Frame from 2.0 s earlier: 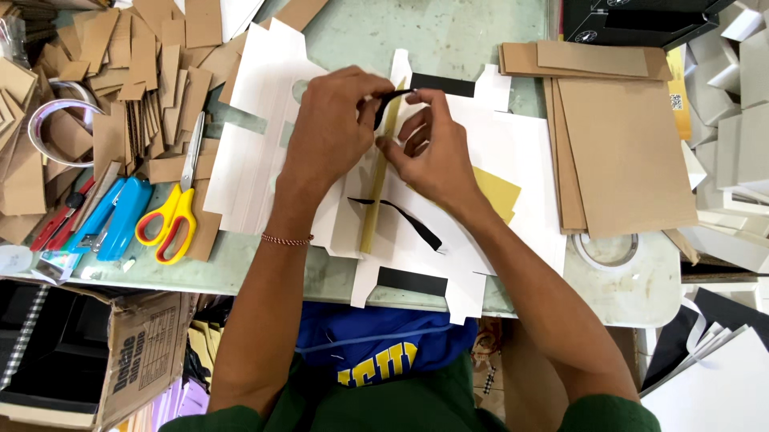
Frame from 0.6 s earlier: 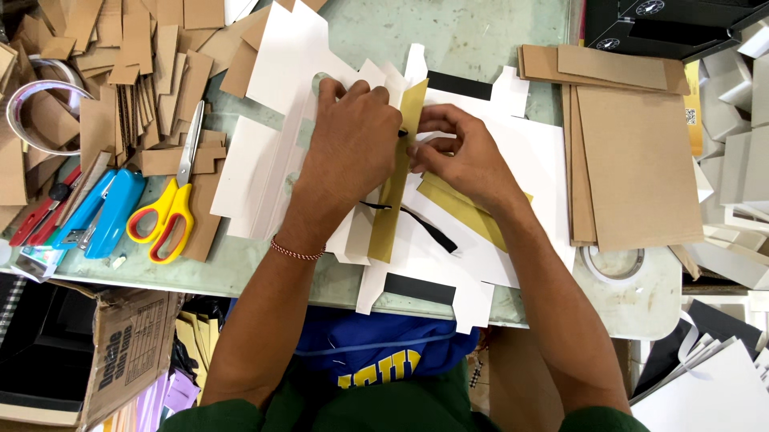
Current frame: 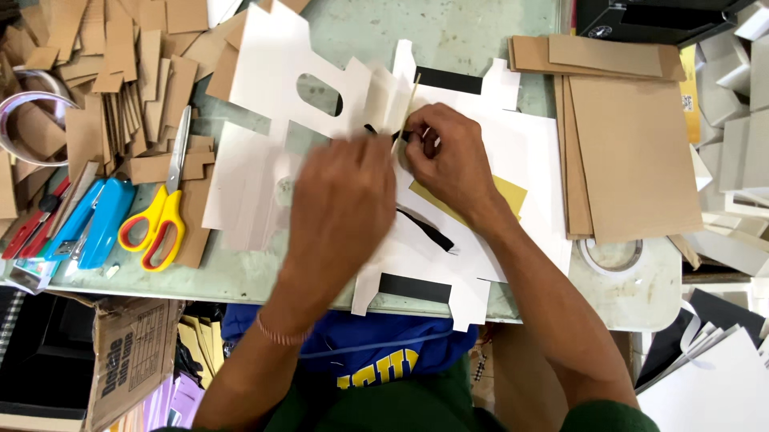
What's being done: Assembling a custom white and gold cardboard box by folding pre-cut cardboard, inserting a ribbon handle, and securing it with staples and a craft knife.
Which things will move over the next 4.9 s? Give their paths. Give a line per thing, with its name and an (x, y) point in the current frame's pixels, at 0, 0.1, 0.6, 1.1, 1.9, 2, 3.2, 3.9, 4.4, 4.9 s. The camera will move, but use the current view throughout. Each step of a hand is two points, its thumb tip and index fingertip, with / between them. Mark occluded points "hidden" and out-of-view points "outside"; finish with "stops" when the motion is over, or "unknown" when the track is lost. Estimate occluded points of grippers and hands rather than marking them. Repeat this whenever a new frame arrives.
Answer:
white die-cut box blank: (396, 186) (395, 184) (392, 183) (392, 181) (381, 188) (381, 187) (336, 168) (327, 163) stops
long gold cardboard strip: (398, 142) (393, 152) (383, 157) (372, 155) (362, 158) (362, 161) (328, 131) (318, 123) (323, 127) (316, 131)
black ribbon: (408, 216) (419, 222) (396, 219) (394, 220) (391, 208) (396, 210) (376, 132) (379, 125) (381, 130) (377, 142)
pair of short gold cards: (481, 202) (481, 202) (481, 202) (481, 202) (481, 202) (481, 202) (381, 226) (351, 234) (361, 232) (371, 235)
left hand: (388, 167)/(383, 147) (410, 191)/(386, 177) (376, 199)/(367, 198) (369, 206)/(359, 195) (377, 262)/(324, 226) (382, 257)/(329, 231) (264, 180)/(247, 164) (271, 171)/(246, 168) (303, 176)/(296, 188) (304, 182)/(297, 202)
right hand: (414, 139)/(409, 135) (419, 137)/(408, 131) (435, 131)/(425, 145) (442, 128)/(434, 142) (397, 131)/(393, 133) (403, 132)/(388, 123) (392, 156)/(392, 159) (374, 138)/(384, 135) (389, 135)/(397, 149) (365, 150)/(374, 143)

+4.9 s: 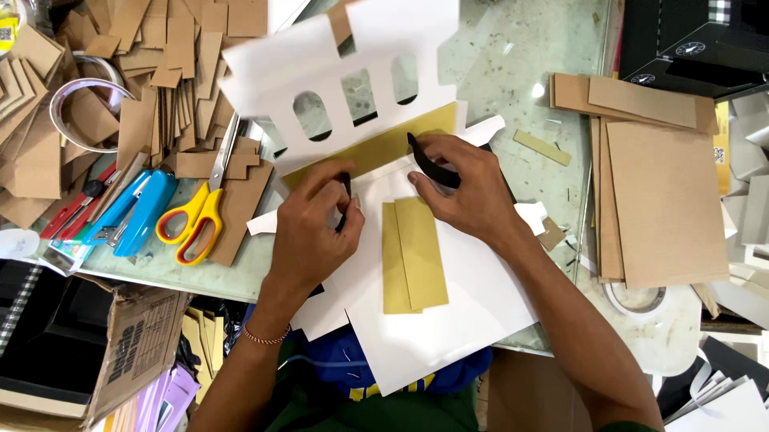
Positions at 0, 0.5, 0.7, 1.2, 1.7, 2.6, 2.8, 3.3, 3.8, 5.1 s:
white die-cut box blank: (379, 180) (370, 181) (360, 182) (365, 184) (377, 182) (392, 191) (385, 192) stops
long gold cardboard strip: (373, 150) (366, 155) (351, 154) (346, 158) (353, 161) (370, 136) (352, 149) stops
black ribbon: (428, 166) (420, 155) (396, 146) (387, 143) (399, 146) (418, 145) (417, 145) (415, 148) (409, 154) (402, 161)
pair of short gold cards: (413, 256) (414, 250) (418, 238) (429, 234) (442, 235) (451, 229) stops
left hand: (353, 197)/(344, 216) (339, 224)/(329, 241) (351, 245)/(341, 256) (340, 227)/(353, 218) (383, 245)/(390, 243) (402, 166)/(399, 172) (402, 164)/(398, 172) (401, 153)/(400, 171) (403, 159)/(403, 170) (397, 167)/(395, 179)
right hand: (415, 172)/(424, 166) (409, 157)/(414, 156) (397, 148)/(403, 150) (399, 151)/(405, 156) (392, 158)/(391, 145) (438, 144)/(419, 129) (437, 138)/(425, 118) (436, 140)/(421, 135) (432, 144)/(418, 140) (417, 159)/(411, 147)

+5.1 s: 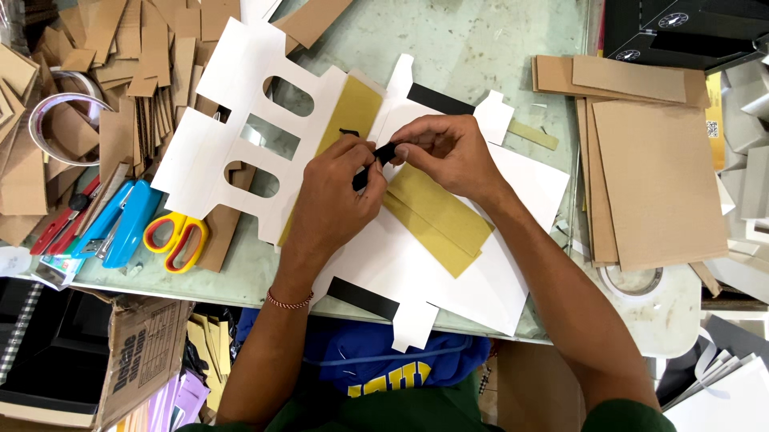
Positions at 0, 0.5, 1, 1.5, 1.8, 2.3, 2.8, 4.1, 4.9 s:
left hand: (375, 161)/(375, 173) (370, 165)/(370, 177) (372, 165)/(370, 179) (370, 167)/(369, 182) (371, 166)/(368, 181) (370, 168)/(368, 182) (372, 167)/(369, 180) (356, 162)/(366, 156) (352, 161)/(362, 158)
right hand: (397, 152)/(390, 140) (393, 154)/(390, 141) (388, 156)/(386, 144) (387, 159)/(382, 139) (387, 160)/(377, 143) (387, 161)/(379, 142) (389, 157)/(382, 143) (395, 152)/(390, 140) (429, 182)/(435, 157)

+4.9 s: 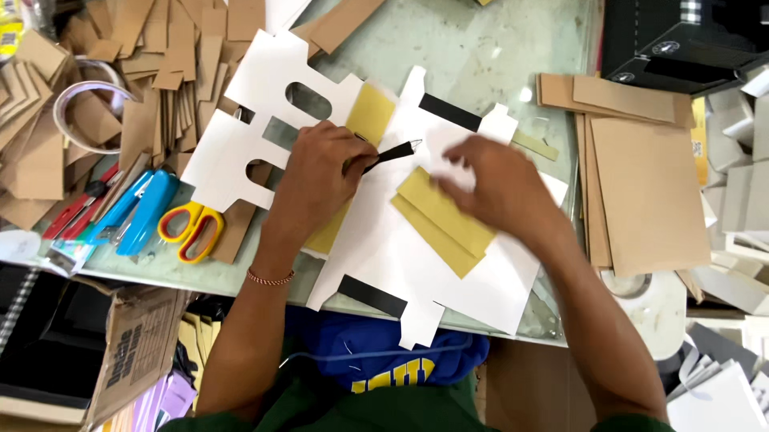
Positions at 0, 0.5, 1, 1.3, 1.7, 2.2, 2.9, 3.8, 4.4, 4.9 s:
long gold cardboard strip: (358, 138) (350, 179) stops
black ribbon: (392, 154) (392, 154) (395, 157) (399, 168) (401, 181) (404, 184) (394, 180) (396, 183) (395, 185) (403, 193)
pair of short gold cards: (442, 223) (433, 219) (441, 214) (452, 196) (446, 189) (430, 192) (444, 199) (433, 209) (435, 211) (440, 221)
left hand: (371, 160)/(379, 157) (371, 161)/(377, 151) (373, 161)/(382, 154) (376, 168)/(385, 163) (380, 178)/(386, 178) (378, 182)/(381, 178) (380, 181)/(379, 175) (380, 184)/(380, 179) (374, 183)/(378, 181) (377, 185)/(380, 186)
right hand: (443, 182)/(448, 160) (429, 244)/(448, 210) (456, 223)/(456, 218) (462, 202)/(462, 189) (459, 202)/(455, 191) (440, 201)/(432, 192) (428, 200)/(402, 185) (410, 183)/(408, 184) (411, 185)/(409, 185) (425, 244)/(432, 210)

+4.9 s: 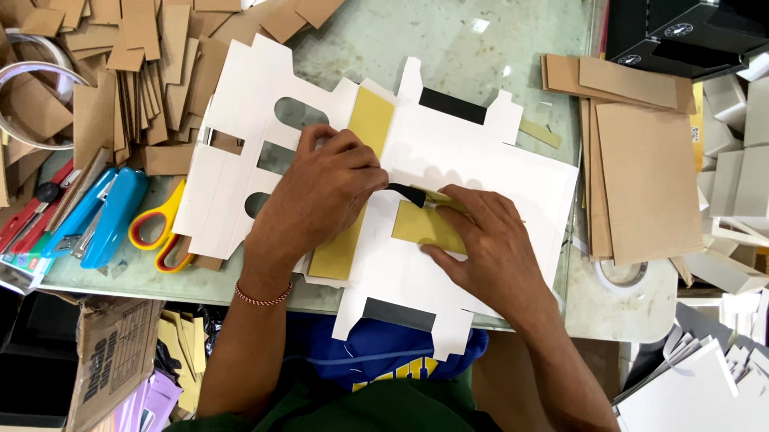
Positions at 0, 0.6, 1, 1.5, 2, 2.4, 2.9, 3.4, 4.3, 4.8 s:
black ribbon: (407, 192) (408, 191) (401, 184) (395, 184) (395, 184) (395, 185) (400, 189) (399, 186) (390, 184) (392, 186)
pair of short gold cards: (445, 220) (434, 201) (428, 192) (419, 191) (421, 191) (421, 192) (425, 194) (424, 190) (427, 189) (431, 193)
right hand: (431, 245)/(438, 209) (443, 211)/(438, 206) (432, 196)/(430, 187) (424, 195)/(421, 186) stops

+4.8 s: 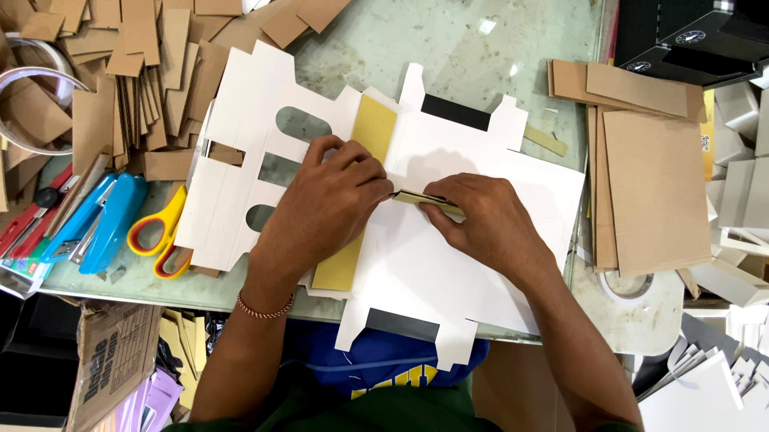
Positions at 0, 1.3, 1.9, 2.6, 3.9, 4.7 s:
black ribbon: (395, 194) (395, 194) (395, 193) (396, 191) (395, 196) (376, 196)
left hand: (382, 196)/(385, 191) (385, 194)/(387, 191) (386, 192)/(389, 187) (389, 193)/(388, 190) (387, 193)/(380, 205) (116, 239)/(75, 211)
right hand: (428, 206)/(422, 194) (430, 203)/(424, 191) (427, 204)/(423, 191) (424, 202)/(422, 191) (434, 202)/(438, 185) (430, 200)/(430, 197)

